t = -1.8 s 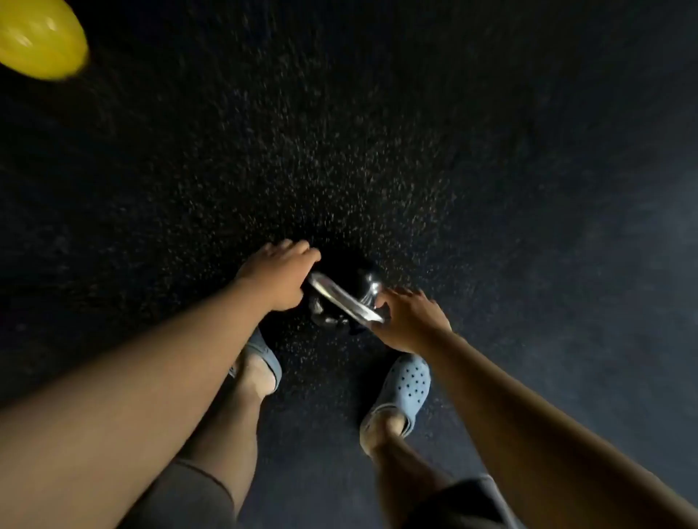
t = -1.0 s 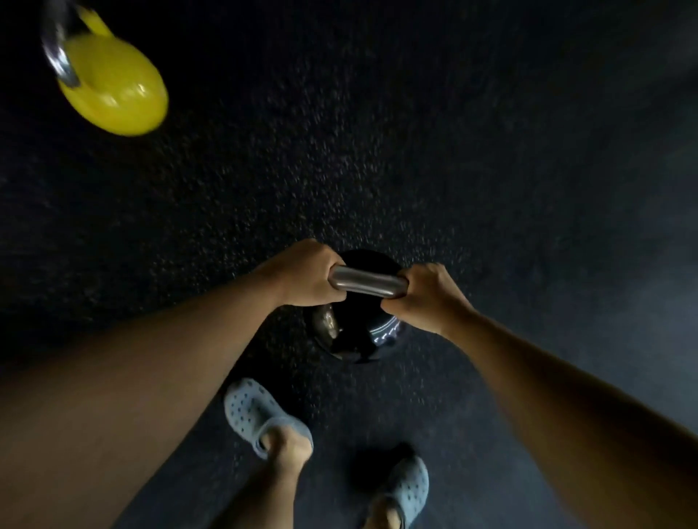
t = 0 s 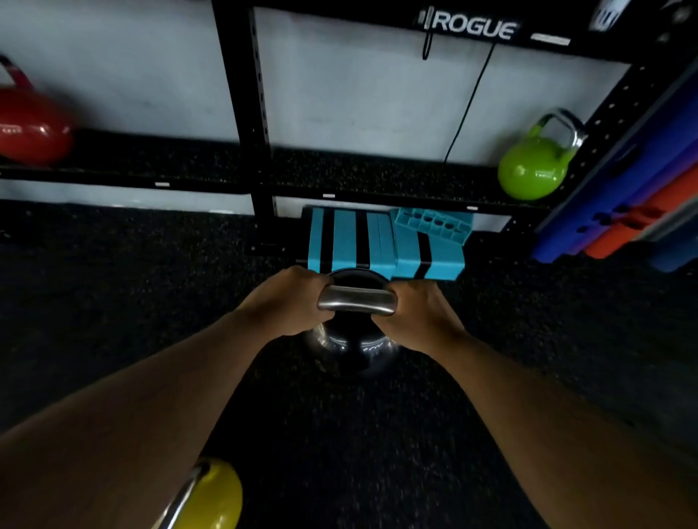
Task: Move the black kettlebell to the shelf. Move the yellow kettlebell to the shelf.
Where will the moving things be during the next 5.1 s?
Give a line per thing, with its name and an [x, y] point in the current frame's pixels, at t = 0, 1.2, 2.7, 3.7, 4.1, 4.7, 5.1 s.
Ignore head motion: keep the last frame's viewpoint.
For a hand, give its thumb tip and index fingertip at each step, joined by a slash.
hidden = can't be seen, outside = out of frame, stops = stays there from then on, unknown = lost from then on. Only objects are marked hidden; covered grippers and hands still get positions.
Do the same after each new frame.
black kettlebell: [352, 329] [334, 137] stops
yellow kettlebell: [205, 498] [205, 498] [205, 498] [190, 505] [195, 463] [149, 286] [145, 186]
left hand: [330, 310]/[331, 305] [325, 111]/[322, 106] [203, 250]/[206, 243] outside [150, 470]/[149, 469] [115, 263]/[105, 266] [116, 162]/[109, 163]
right hand: [377, 314]/[381, 314] [351, 115]/[353, 106] [238, 205]/[230, 198] [199, 488]/[196, 482] [185, 431]/[191, 424] [151, 255]/[158, 251] [145, 159]/[158, 159]

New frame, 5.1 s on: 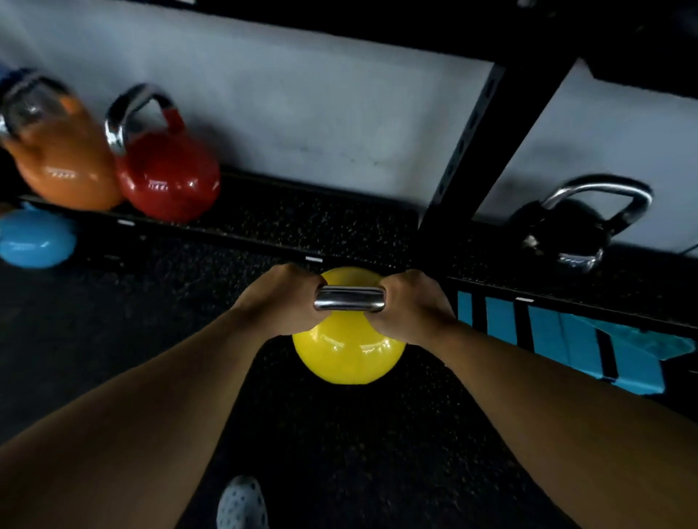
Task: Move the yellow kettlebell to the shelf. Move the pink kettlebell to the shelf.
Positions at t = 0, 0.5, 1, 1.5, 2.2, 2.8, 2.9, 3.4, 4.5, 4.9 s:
yellow kettlebell: [348, 327] [355, 208] [364, 201] [369, 204] [369, 197] stops
left hand: [324, 302]/[312, 299] [341, 187]/[336, 181] [357, 161]/[357, 157] [358, 156]/[355, 154] [175, 282]/[185, 274] outside unknown
right hand: [367, 305]/[376, 296] [378, 194]/[380, 188] [404, 168]/[401, 165] [407, 165]/[405, 159] [221, 234]/[221, 236] outside outside unknown

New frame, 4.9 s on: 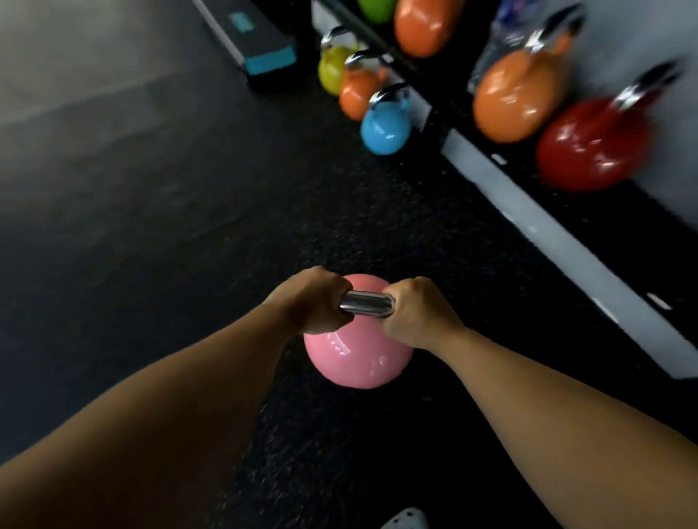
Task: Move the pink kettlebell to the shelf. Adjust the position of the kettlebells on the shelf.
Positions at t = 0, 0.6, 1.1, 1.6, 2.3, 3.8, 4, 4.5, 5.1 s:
pink kettlebell: [359, 334] [576, 245] [650, 226] [662, 225] [657, 226] [622, 220] stops
left hand: [347, 314]/[343, 311] [623, 190]/[615, 184] outside outside outside outside outside outside outside
right hand: [382, 316]/[392, 318] [670, 209]/[677, 214] outside outside outside outside outside outside outside

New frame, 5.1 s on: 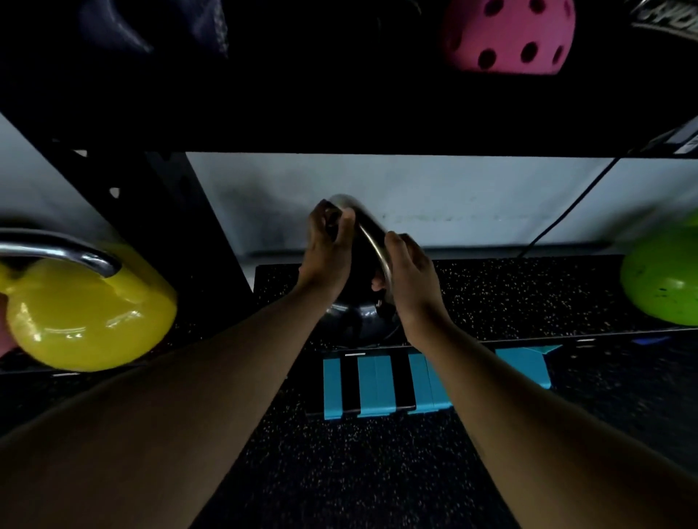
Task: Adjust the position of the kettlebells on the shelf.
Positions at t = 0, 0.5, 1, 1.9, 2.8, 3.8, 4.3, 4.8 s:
black kettlebell: [358, 289] [338, 290] [337, 291] [349, 279] stops
yellow kettlebell: [89, 308] [89, 308] [89, 308] [89, 308] [89, 308] [64, 305] [52, 310] [42, 308]
left hand: [346, 210]/[332, 198] [336, 196]/[332, 183] [333, 198]/[334, 185] [327, 232]/[324, 214] outside outside/[6, 203] [23, 203]/[50, 194] [24, 200]/[60, 191]
right hand: [394, 233]/[374, 245] [366, 235]/[358, 221] [361, 237]/[359, 218] [351, 237]/[363, 226] [60, 305]/[78, 281] [4, 262]/[42, 262] [13, 248]/[41, 238] [4, 246]/[25, 231]

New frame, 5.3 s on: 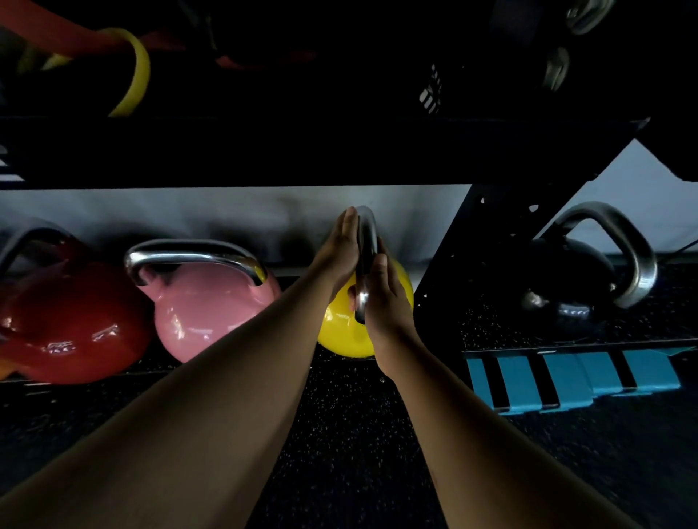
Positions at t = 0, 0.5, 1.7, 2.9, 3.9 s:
yellow kettlebell: [360, 308] [351, 305] [335, 297] stops
pink kettlebell: [212, 303] [212, 303] [258, 310] [252, 306] [236, 301]
left hand: [350, 212]/[353, 207] [351, 219]/[345, 212] [173, 233]/[174, 228] [175, 215]/[194, 208] [175, 235]/[184, 210]
right hand: [380, 254]/[369, 241] [376, 250]/[376, 237] [186, 248]/[210, 265] [177, 264]/[191, 244] [190, 287]/[204, 272]

